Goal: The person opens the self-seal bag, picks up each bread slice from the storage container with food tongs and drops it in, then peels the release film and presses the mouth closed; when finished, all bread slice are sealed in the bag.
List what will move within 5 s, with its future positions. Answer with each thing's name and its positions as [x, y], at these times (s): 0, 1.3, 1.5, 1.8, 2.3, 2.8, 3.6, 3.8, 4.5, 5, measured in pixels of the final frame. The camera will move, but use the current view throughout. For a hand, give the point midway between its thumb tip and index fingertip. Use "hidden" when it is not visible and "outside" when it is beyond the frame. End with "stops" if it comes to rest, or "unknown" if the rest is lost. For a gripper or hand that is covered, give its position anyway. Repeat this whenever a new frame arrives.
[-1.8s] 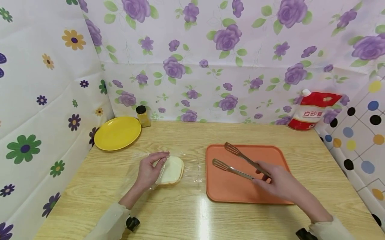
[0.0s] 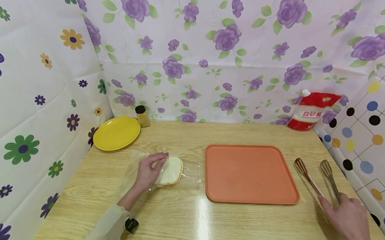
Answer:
right hand: [326, 195] [320, 197] [320, 198] [320, 199] [265, 188] [196, 192] [181, 179] [180, 177] [181, 180] [181, 185]

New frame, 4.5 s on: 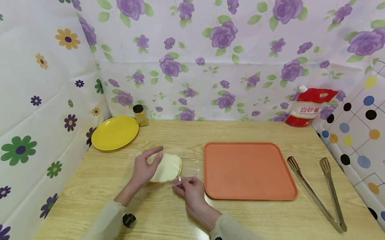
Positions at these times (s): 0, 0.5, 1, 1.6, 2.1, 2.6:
clear self-seal bag with bread slices: [164, 169] [163, 169] [166, 168] [166, 169] [163, 169] [168, 178]
left hand: [162, 150] [172, 139] [182, 152] [181, 152] [177, 146] [169, 144]
right hand: [180, 178] [180, 183] [183, 184] [180, 184] [180, 183] [199, 178]

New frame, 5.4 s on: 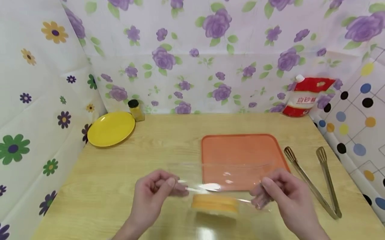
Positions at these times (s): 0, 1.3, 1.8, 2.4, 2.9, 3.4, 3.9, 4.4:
left hand: [176, 179] [183, 176] [185, 176] [186, 178] [188, 181] [189, 189] [194, 185] [187, 179]
right hand: [259, 180] [257, 171] [198, 178] [179, 172] [183, 177] [188, 182] [194, 176] [215, 157]

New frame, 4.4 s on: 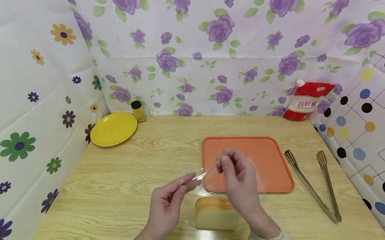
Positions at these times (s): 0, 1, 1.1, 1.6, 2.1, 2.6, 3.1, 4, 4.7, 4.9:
thin clear release film strip: [210, 170] [252, 156] [261, 154] [292, 156] [326, 175] [302, 195] [297, 198] hidden hidden hidden
left hand: [189, 178] [184, 174] stops
right hand: [218, 157] [279, 140] [287, 139] [332, 143] [361, 155] [333, 182] [322, 183] [337, 181] [255, 164] [250, 165]

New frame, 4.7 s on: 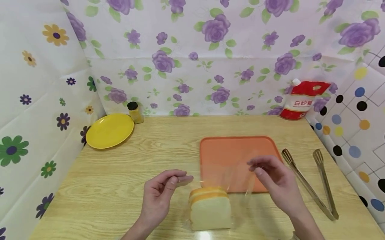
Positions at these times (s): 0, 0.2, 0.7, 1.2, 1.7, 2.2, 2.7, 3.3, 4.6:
clear self-seal bag with bread slices: [212, 199] [210, 200] [211, 196] [209, 191] [211, 199] [210, 198] [210, 198] [210, 197] [211, 201]
left hand: [179, 174] [177, 172] [178, 170] [176, 169] [176, 172] [174, 170] [173, 169] [173, 168] [172, 176]
right hand: [252, 164] [247, 166] [253, 165] [249, 167] [252, 169] [250, 168] [249, 168] [249, 166] [254, 175]

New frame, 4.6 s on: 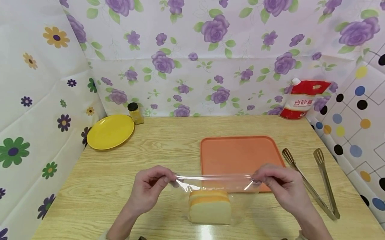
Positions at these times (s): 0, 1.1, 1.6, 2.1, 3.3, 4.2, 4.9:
left hand: [172, 176] [175, 179] [176, 179] [176, 178] [177, 179] [178, 185] [177, 185]
right hand: [254, 175] [256, 178] [257, 178] [253, 178] [183, 184] [204, 186] [242, 185]

